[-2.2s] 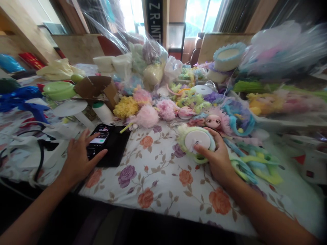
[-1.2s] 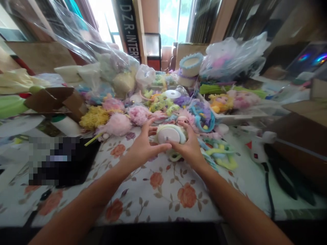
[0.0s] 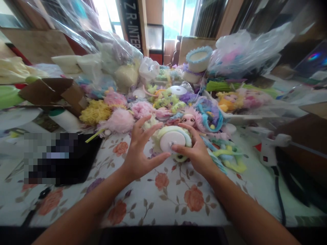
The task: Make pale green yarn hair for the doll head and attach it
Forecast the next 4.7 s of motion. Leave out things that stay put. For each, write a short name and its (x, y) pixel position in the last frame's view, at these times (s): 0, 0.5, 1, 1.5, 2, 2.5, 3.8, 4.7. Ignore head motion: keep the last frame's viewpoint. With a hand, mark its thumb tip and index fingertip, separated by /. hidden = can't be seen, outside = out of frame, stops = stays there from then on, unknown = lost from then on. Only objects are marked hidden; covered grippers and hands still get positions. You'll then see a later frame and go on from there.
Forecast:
left hand: (169, 154)/(163, 125) (168, 154)/(170, 134) (167, 153)/(170, 136) (164, 149)/(166, 136) (165, 146)/(164, 132) (167, 148)/(170, 141) (168, 153)/(175, 142) (168, 152)/(169, 132)
right hand: (171, 146)/(178, 125) (169, 154)/(172, 131) (169, 155)/(172, 134) (166, 155)/(171, 131) (166, 152)/(172, 131) (167, 156)/(172, 130) (168, 154)/(174, 126) (174, 148)/(176, 132)

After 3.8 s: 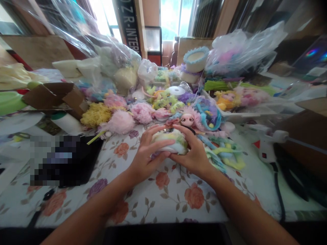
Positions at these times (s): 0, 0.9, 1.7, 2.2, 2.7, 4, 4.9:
round white base with fuzzy green and blue doll decoration: (170, 143) (172, 144) (179, 136) (181, 133) (174, 139) (165, 153) (169, 145)
left hand: (168, 152)/(174, 141) (167, 151)/(168, 131) (170, 154)/(169, 135) (177, 162)/(173, 134) (164, 150)/(164, 133) (153, 161)/(168, 139) (136, 144)/(154, 130)
right hand: (167, 153)/(172, 126) (173, 147)/(175, 131) (180, 135)/(179, 126) (183, 131)/(181, 126) (172, 146)/(178, 129) (165, 170)/(165, 141) (167, 158)/(173, 134)

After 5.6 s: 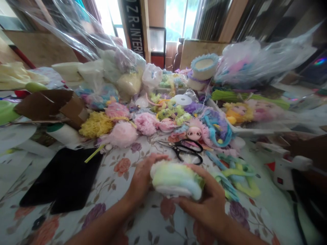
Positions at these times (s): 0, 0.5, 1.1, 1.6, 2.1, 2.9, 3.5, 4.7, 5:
round white base with fuzzy green and blue doll decoration: (176, 181) (181, 190) (185, 157) (177, 169) (171, 163) (168, 159) (172, 166) (173, 171) (173, 169)
left hand: (152, 155)/(166, 156) (173, 212)/(186, 189) (160, 159)/(157, 143) (175, 184)/(172, 152) (176, 175)/(168, 151) (164, 165)/(161, 149) (168, 171)/(170, 158) (164, 172)/(172, 156) (164, 172)/(170, 153)
right hand: (175, 194)/(186, 168) (168, 201)/(173, 172) (182, 163)/(195, 139) (175, 183)/(179, 148) (178, 173)/(186, 144) (185, 169)/(184, 169) (178, 183)/(174, 182) (166, 188)/(166, 184) (164, 191)/(162, 181)

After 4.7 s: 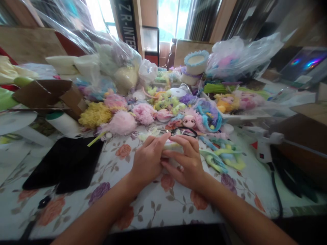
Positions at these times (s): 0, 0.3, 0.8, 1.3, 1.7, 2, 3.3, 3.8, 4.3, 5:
round white base with fuzzy green and blue doll decoration: (171, 146) (171, 146) (170, 146) (168, 146) (169, 144) (170, 144) (175, 141) (178, 145) (179, 150) (177, 155)
left hand: (163, 151)/(169, 134) (163, 151)/(168, 132) (163, 151)/(167, 128) (165, 150)/(164, 126) (171, 153)/(159, 123) (173, 154)/(158, 122) (168, 143)/(169, 135) (164, 141)/(170, 134) (169, 151)/(167, 144) (167, 152)/(166, 150)
right hand: (165, 159)/(165, 156) (164, 163)/(162, 155) (163, 165)/(161, 156) (168, 158)/(165, 145) (173, 158)/(166, 147) (176, 158)/(171, 141) (174, 150)/(177, 130) (179, 150)/(174, 141) (180, 160)/(177, 149) (179, 167)/(175, 154)

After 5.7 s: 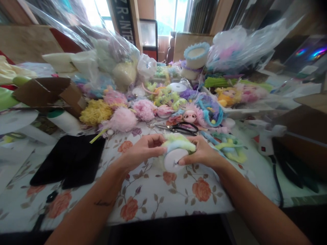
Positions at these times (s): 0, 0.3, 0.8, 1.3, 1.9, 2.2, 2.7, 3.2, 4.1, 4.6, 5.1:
round white base with fuzzy green and blue doll decoration: (177, 153) (176, 155) (174, 158) (177, 151) (179, 142) (180, 141) (179, 139) (175, 147) (179, 167) (191, 135) (185, 140)
left hand: (169, 150)/(166, 148) (170, 152)/(169, 150) (170, 156)/(166, 152) (169, 149)/(167, 147) (168, 141)/(171, 136) (168, 139)/(172, 134) (168, 146)/(169, 127) (164, 142)/(169, 132) (170, 160)/(185, 140) (194, 183)/(204, 167) (192, 191)/(194, 160)
right hand: (179, 164)/(177, 152) (179, 168)/(177, 156) (177, 171)/(175, 158) (178, 163)/(175, 149) (180, 149)/(177, 140) (180, 146)/(176, 136) (182, 138)/(175, 133) (178, 150)/(171, 143) (185, 169)/(173, 160) (198, 127)/(184, 136) (189, 156)/(178, 146)

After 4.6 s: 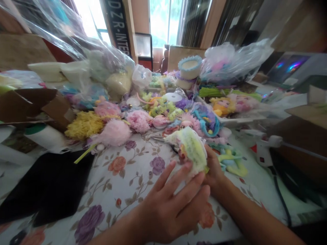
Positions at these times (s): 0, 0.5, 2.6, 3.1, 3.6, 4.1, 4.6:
round white base with fuzzy green and blue doll decoration: (190, 150) (185, 158) (192, 166) (193, 165) (183, 170) (172, 175) (180, 170)
left hand: (198, 211)/(207, 190) (197, 226)/(197, 185) (172, 193)/(176, 176) (171, 192)/(179, 171) (176, 200)/(183, 180) (164, 195)/(177, 162) (177, 205)/(185, 168)
right hand: (197, 142)/(183, 151) (191, 179)/(177, 164) (182, 170)/(185, 145) (183, 173)/(185, 148) unknown

